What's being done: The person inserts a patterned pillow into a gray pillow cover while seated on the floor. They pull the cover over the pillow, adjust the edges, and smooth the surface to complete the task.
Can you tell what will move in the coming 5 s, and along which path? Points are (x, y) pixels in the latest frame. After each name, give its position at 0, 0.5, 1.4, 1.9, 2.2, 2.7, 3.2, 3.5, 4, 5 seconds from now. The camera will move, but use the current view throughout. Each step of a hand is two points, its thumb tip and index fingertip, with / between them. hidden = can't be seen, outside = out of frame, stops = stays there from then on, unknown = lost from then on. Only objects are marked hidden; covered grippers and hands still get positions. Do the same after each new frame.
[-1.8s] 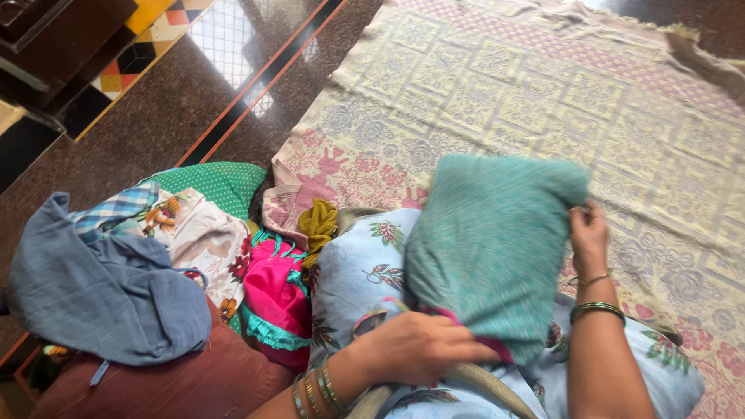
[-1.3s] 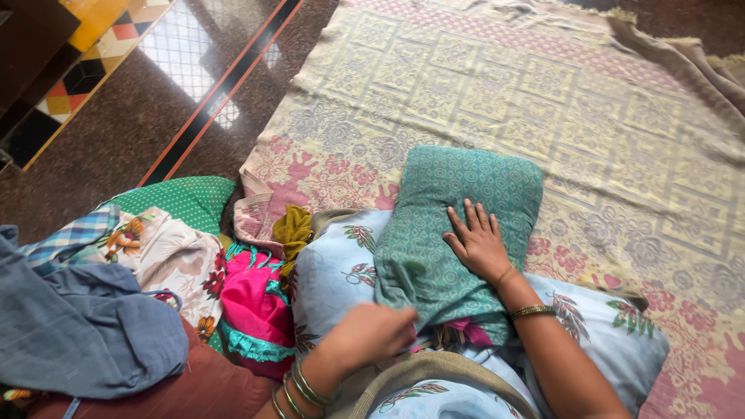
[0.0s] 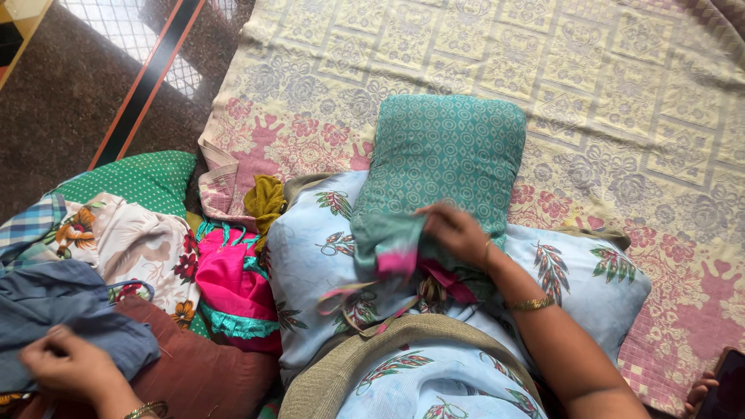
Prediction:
teal patterned pillow: (440, 186) (450, 191) (506, 206) stops
gray-blue pillow cover: (64, 317) (163, 283) (469, 181) (491, 160) (466, 142) (452, 135) (456, 141) (468, 138) (435, 141) outside
right hand: (426, 225)/(419, 213) (442, 198)/(439, 200) (468, 202)/(474, 192) (557, 122)/(562, 112) (501, 153)/(507, 142) (455, 177)/(458, 171) (467, 168)/(463, 167) (457, 183)/(462, 170) (455, 219)/(454, 218) (576, 93)/(592, 80)

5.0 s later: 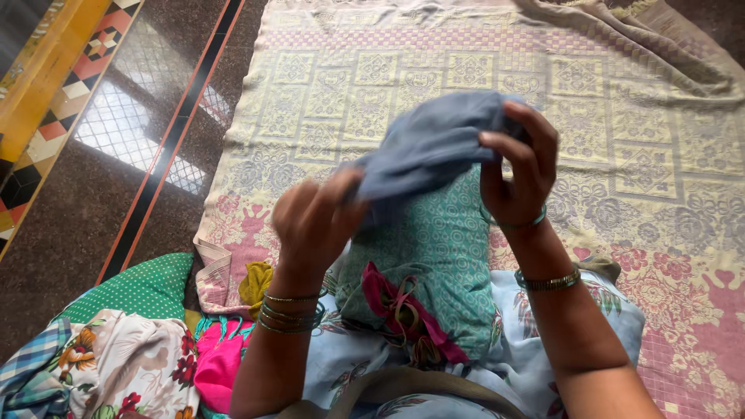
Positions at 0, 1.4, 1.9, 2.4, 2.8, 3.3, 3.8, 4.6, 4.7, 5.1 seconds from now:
teal patterned pillow: (425, 244) (432, 210) (480, 263) (578, 372) (499, 354) (484, 334) stops
gray-blue pillow cover: (431, 149) (325, 164) (328, 175) (337, 188) (347, 190) (343, 190) (379, 196) (380, 188) stops
left hand: (364, 205)/(356, 196) (328, 196)/(317, 173) (357, 206)/(352, 178) (362, 212)/(359, 189) (372, 222)/(374, 199) (383, 229)/(381, 201) (399, 253)/(411, 237) (376, 255)/(388, 238) (369, 251)/(378, 234) (347, 253)/(343, 243)
right hand: (478, 150)/(483, 141) (516, 160)/(511, 155) unknown

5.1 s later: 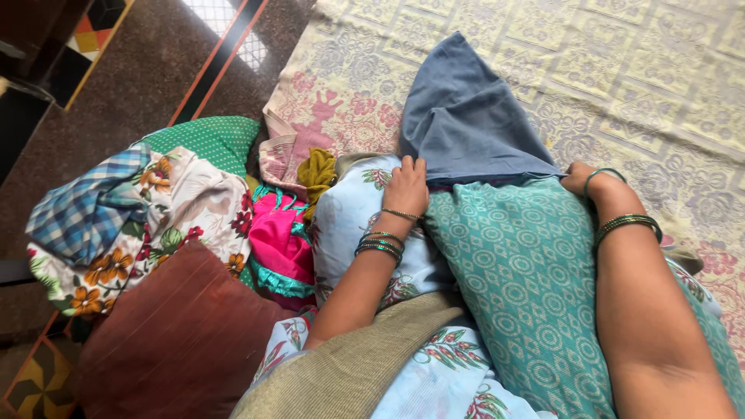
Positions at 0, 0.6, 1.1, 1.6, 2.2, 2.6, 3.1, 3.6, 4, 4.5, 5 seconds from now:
gray-blue pillow cover: (468, 122) (479, 123) (494, 134) (472, 168) (466, 169) (473, 164) (469, 155) stops
pink cover with teal frill: (282, 248) (282, 248) (282, 248) (282, 248) (282, 248) (282, 248) (282, 248) (282, 248) (282, 248) (282, 248) (218, 234)
reddish-brown pillow: (180, 338) (180, 338) (180, 338) (180, 338) (180, 338) (180, 338) (180, 338) (180, 338) (180, 338) (126, 387) (116, 398)
left hand: (419, 181)/(419, 170) (425, 158)/(425, 154) (439, 191)/(442, 181) (458, 244)/(454, 232) (472, 259)/(464, 248) (478, 241)/(471, 210) (425, 237)/(415, 205) (150, 220)/(99, 215) (152, 249)/(145, 246) (288, 305)/(270, 268) (160, 241)/(173, 246)
right hand: (563, 183)/(571, 172) (616, 167)/(615, 160) (630, 177)/(626, 165) (612, 180)/(613, 175) (603, 184)/(605, 175) (592, 184)/(599, 184) (600, 181)/(611, 180) (594, 176)/(604, 177) (592, 176)/(605, 173) (582, 160)/(588, 177) (584, 161)/(593, 176)

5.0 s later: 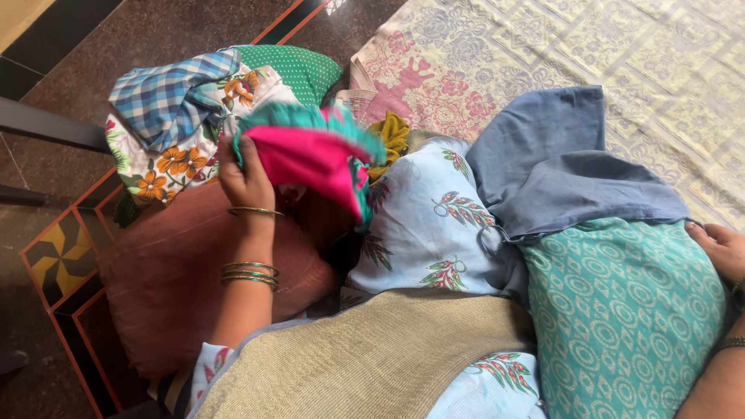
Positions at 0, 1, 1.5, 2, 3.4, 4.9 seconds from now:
teal patterned pillow: (623, 320) (623, 320) (623, 320) (623, 320) (623, 320) (623, 383)
gray-blue pillow cover: (565, 169) (565, 169) (565, 169) (565, 169) (565, 169) (599, 179)
pink cover with teal frill: (312, 157) (387, 198) (370, 182) stops
reddish-brown pillow: (204, 285) (204, 285) (215, 265) (221, 272) (351, 226) (351, 226)
left hand: (250, 143)/(257, 153) (388, 222)/(376, 215) (253, 183)/(226, 184) (293, 233)/(277, 214) (614, 354)/(645, 296) (735, 252)/(733, 239)
right hand: (683, 218)/(683, 236) (687, 216)/(680, 233) (683, 214)/(683, 229) (671, 185)/(675, 193) (598, 331)/(630, 299) (714, 272)/(723, 256)

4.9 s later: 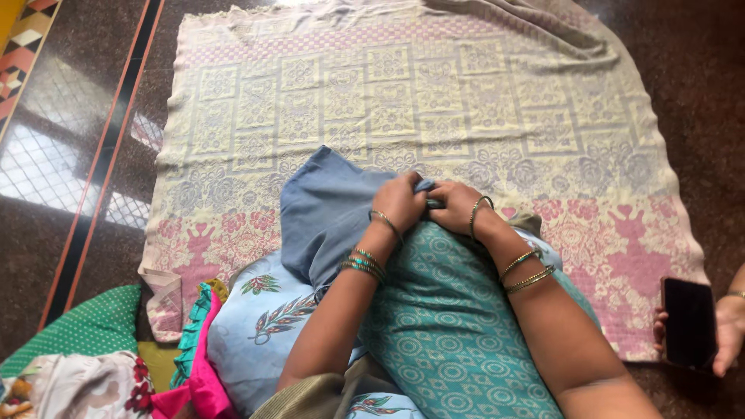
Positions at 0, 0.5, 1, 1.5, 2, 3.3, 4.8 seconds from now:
teal patterned pillow: (466, 320) (443, 311) (465, 275) (463, 279) (457, 272) (471, 265) (447, 297)
gray-blue pillow cover: (335, 212) (332, 214) (380, 181) (370, 195) (372, 185) (358, 190) (345, 193)
left hand: (423, 192)/(418, 184) (397, 208)/(405, 197) (341, 244)/(324, 221) (357, 245)/(352, 245) (342, 230)/(339, 226) (384, 231)/(376, 230) (394, 197)/(393, 189)
right hand: (429, 210)/(425, 197) (444, 189)/(434, 171) (492, 146)/(489, 138) (480, 152)/(480, 143) (481, 153)/(477, 143) (466, 168)/(482, 154) (381, 242)/(379, 233)

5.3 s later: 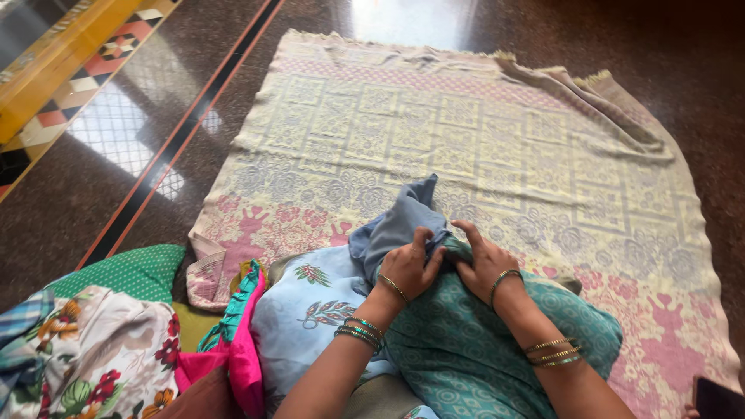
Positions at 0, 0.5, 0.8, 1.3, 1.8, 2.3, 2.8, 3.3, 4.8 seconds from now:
teal patterned pillow: (489, 343) (516, 337) (504, 323) (499, 328) (510, 336) (514, 331) (475, 266) (437, 328) (434, 338)
gray-blue pillow cover: (398, 227) (475, 206) (474, 201) (416, 231) (414, 243) (394, 255) (413, 184) (424, 222) (426, 208)
left hand: (443, 248)/(429, 233) (507, 243)/(511, 229) (413, 227)/(418, 211) (420, 268)/(426, 249) (441, 286)/(446, 271) (416, 296)/(420, 279) (440, 288)/(447, 274) (390, 363)/(399, 362) (438, 242)/(427, 229)
right hand: (457, 263)/(456, 226) (557, 261)/(564, 232) (553, 247)/(560, 227) (496, 252)/(499, 226) (452, 287)/(448, 274) (613, 312)/(610, 304) (453, 411)/(454, 371) outside/(368, 406) (464, 199)/(455, 200)

